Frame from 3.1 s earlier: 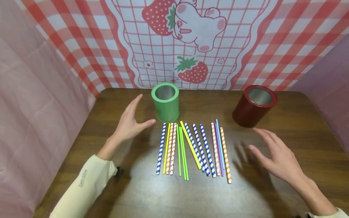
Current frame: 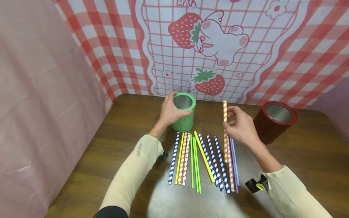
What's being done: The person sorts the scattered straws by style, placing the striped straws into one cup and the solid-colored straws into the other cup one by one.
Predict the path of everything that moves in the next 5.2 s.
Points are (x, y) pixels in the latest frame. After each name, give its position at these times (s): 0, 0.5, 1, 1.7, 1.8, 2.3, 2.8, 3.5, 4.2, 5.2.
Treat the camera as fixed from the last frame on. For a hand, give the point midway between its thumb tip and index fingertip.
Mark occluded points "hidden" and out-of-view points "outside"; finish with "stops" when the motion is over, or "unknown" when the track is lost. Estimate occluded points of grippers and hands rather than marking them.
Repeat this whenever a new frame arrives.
orange-and-white striped straw: (225, 131) (211, 98) (200, 78) (191, 79) (190, 81) (187, 88) (183, 88) (183, 91) (183, 97) (183, 97)
right hand: (229, 117) (216, 85) (207, 66) (198, 68) (197, 70) (192, 80) (187, 87) (185, 89) (191, 86) (219, 115)

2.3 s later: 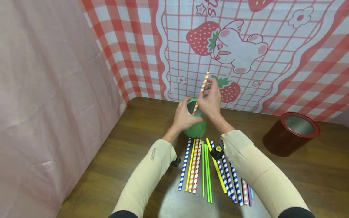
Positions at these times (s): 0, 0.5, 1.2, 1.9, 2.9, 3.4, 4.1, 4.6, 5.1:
orange-and-white striped straw: (201, 93) (197, 94) (197, 96) (197, 102) stops
pink-and-white striped straw: (245, 191) (245, 191) (245, 191) (245, 191) (245, 191) (245, 191) (245, 191) (254, 177) (249, 175)
right hand: (207, 86) (201, 93) (200, 95) (207, 92) (234, 122) (244, 134) (247, 141) (244, 146) (239, 150)

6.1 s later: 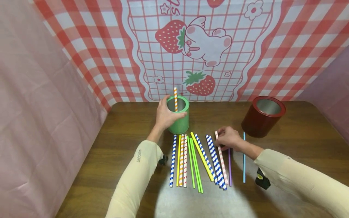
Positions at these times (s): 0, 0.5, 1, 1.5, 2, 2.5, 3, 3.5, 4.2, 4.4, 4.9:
pink-and-white striped straw: (221, 157) (217, 145) (208, 124) (201, 106) (195, 91) (188, 81) (183, 88) (180, 93) (177, 94) (177, 95) (175, 99)
right hand: (219, 138) (216, 125) (209, 105) (204, 88) (203, 72) (198, 64) (191, 71) (185, 82) (181, 90) (181, 90) (184, 87)

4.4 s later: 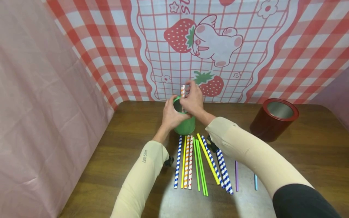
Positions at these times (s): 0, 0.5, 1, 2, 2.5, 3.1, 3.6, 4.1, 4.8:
blue-and-white striped straw: (225, 171) (225, 171) (225, 171) (225, 171) (225, 171) (225, 165) (226, 164) (227, 163) (229, 161)
right hand: (188, 91) (191, 87) (203, 87) (222, 109) (221, 129) (222, 144) (223, 146) (222, 146) (222, 142)

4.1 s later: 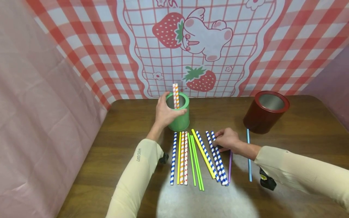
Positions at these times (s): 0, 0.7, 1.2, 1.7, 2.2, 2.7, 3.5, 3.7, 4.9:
blue-and-white striped straw: (219, 157) (221, 156) (220, 141) (228, 141) (223, 133) (213, 114) (195, 82) (194, 78) (187, 88)
right hand: (216, 141) (216, 137) (216, 128) (217, 131) (215, 122) (206, 102) (190, 68) (189, 64) (181, 82)

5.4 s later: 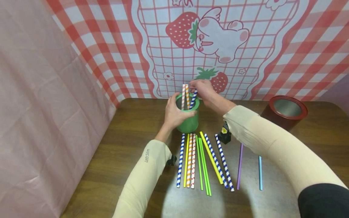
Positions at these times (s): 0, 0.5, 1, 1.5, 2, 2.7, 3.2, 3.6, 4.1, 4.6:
blue-and-white striped straw: (224, 162) (224, 162) (224, 162) (224, 162) (223, 162) (227, 160) (228, 159) (226, 153) (219, 124) (209, 102)
right hand: (194, 84) (205, 86) (215, 108) (220, 136) (221, 146) (223, 147) (223, 145) (223, 138) (220, 110) (212, 89)

